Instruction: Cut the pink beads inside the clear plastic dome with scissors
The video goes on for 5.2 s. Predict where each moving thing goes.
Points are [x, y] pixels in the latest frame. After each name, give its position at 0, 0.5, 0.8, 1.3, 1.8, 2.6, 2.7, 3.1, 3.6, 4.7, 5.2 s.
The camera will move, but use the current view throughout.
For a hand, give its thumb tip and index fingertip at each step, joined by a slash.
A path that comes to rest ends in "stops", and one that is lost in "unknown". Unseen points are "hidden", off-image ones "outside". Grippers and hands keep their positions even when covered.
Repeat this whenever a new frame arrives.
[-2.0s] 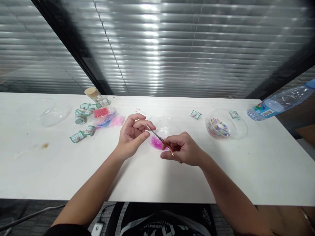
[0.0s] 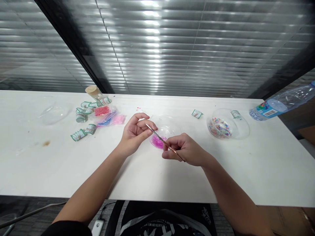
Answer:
rose-gold handled scissors: [165, 143] [165, 141] [165, 142] [179, 126] [179, 121] [177, 123] stops
clear plastic dome with pink beads: [163, 132] [163, 132] [163, 132] [163, 132] [161, 135] [158, 138] [158, 138] [157, 138] [158, 139] stops
left hand: [151, 132]/[148, 119] [152, 131]/[149, 122] [150, 128]/[148, 121] [147, 125]/[142, 119] [148, 125]/[145, 121] [151, 128]/[147, 122] [151, 129]/[147, 122] [153, 131]/[148, 123] [158, 137]/[160, 138] [159, 139]/[161, 141] [157, 133]/[160, 129]
right hand: [161, 159]/[170, 157] [161, 158]/[173, 156] [161, 158]/[171, 157] [173, 136]/[180, 140] [172, 124]/[177, 131] [169, 126]/[174, 133] [169, 126]/[174, 133] [168, 126]/[174, 133] [168, 127]/[173, 133] stops

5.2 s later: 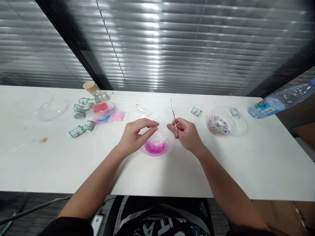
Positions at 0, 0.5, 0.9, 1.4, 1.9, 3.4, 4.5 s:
rose-gold handled scissors: [175, 120] [178, 125] [177, 141] [177, 142] [175, 143] [173, 143] [171, 141]
left hand: [156, 129]/[159, 126] [152, 131]/[152, 126] [155, 138]/[156, 134] [155, 138]/[157, 134] [157, 140]/[160, 136] stops
right hand: [167, 126]/[173, 130] [174, 137]/[180, 138] [178, 156]/[179, 154] [179, 156]/[179, 155] [176, 157]/[176, 156] [173, 159]/[174, 155] [172, 155]/[175, 154]

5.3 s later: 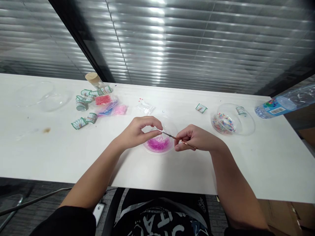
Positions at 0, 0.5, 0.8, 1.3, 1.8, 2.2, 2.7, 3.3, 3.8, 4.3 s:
rose-gold handled scissors: [175, 138] [176, 140] [186, 133] [187, 119] [187, 119] [187, 119] [187, 119] [187, 124] [183, 138] [182, 140]
clear plastic dome with pink beads: [160, 134] [160, 134] [160, 134] [160, 134] [163, 135] [162, 135] [161, 137] [159, 146] stops
left hand: [161, 133]/[162, 132] [161, 135]/[159, 133] [158, 128]/[161, 127] [162, 133]/[165, 137] [160, 138]/[158, 145] [164, 141]/[160, 147] [165, 141]/[162, 144] [158, 131]/[163, 129] [157, 131]/[159, 117] [163, 135]/[164, 114]
right hand: [175, 152]/[178, 151] [177, 154]/[180, 152] [184, 144]/[188, 146] [182, 127]/[197, 132] [183, 126]/[200, 131] [182, 126]/[199, 130] [182, 126]/[199, 130] [184, 134]/[187, 136] [185, 153]/[185, 152] [183, 156]/[183, 153]

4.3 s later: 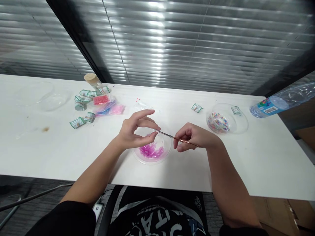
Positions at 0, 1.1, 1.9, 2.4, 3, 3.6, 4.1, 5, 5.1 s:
rose-gold handled scissors: [176, 138] [175, 138] [175, 138] [175, 138] [175, 137] [178, 128] [175, 119] stops
left hand: [157, 133]/[156, 113] [157, 135]/[158, 112] [156, 135]/[158, 113] [155, 135]/[160, 116] [156, 135]/[160, 114] [155, 133]/[155, 111] [157, 135]/[159, 115] [156, 135]/[160, 118] [156, 134]/[160, 119]
right hand: [176, 153]/[176, 151] [174, 152]/[176, 150] [174, 152]/[177, 150] [174, 151]/[178, 150] [174, 151]/[177, 150] [174, 140]/[183, 140] [167, 128]/[175, 131] [166, 129]/[174, 132] [166, 128]/[172, 131]

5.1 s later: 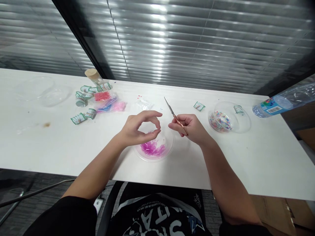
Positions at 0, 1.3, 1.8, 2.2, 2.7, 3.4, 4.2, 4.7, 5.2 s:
rose-gold handled scissors: [176, 117] [183, 124] [183, 122] [182, 120] [179, 119] [181, 118] [179, 107] stops
left hand: [158, 132]/[163, 116] [161, 133]/[164, 121] [160, 134]/[164, 124] [159, 131]/[160, 132] [153, 135]/[153, 139] [159, 134]/[158, 138] [162, 113]/[162, 114] [155, 109]/[154, 109] [158, 117]/[157, 116]
right hand: [168, 126]/[174, 129] [163, 136]/[171, 131] [163, 135]/[170, 129] [163, 131]/[170, 128] [163, 130]/[169, 128] [164, 128]/[170, 126] [173, 117]/[178, 113] [174, 114]/[177, 109] [173, 115]/[175, 112]

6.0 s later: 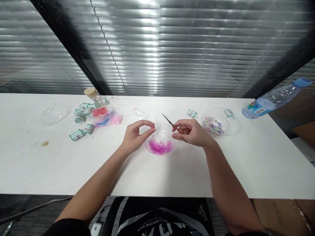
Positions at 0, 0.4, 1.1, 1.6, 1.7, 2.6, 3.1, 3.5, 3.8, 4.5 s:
rose-gold handled scissors: [174, 127] [177, 137] [174, 141] [174, 141] [174, 141] [173, 141] [170, 137] [169, 145] [169, 157] [166, 159]
left hand: [155, 130]/[153, 126] [155, 135]/[153, 130] [157, 140]/[157, 135] [158, 140]/[159, 136] [158, 140]/[159, 136] [157, 140]/[159, 135] [154, 131]/[151, 131] [155, 135]/[155, 138] [159, 141]/[159, 145] [160, 139]/[160, 146]
right hand: [172, 136]/[174, 134] [177, 148]/[179, 146] [178, 153]/[178, 153] [176, 153]/[177, 154] [176, 153]/[177, 153] [175, 154]/[176, 153] [171, 150]/[177, 150] [167, 158]/[175, 160] [163, 166]/[172, 170] [157, 164]/[165, 170]

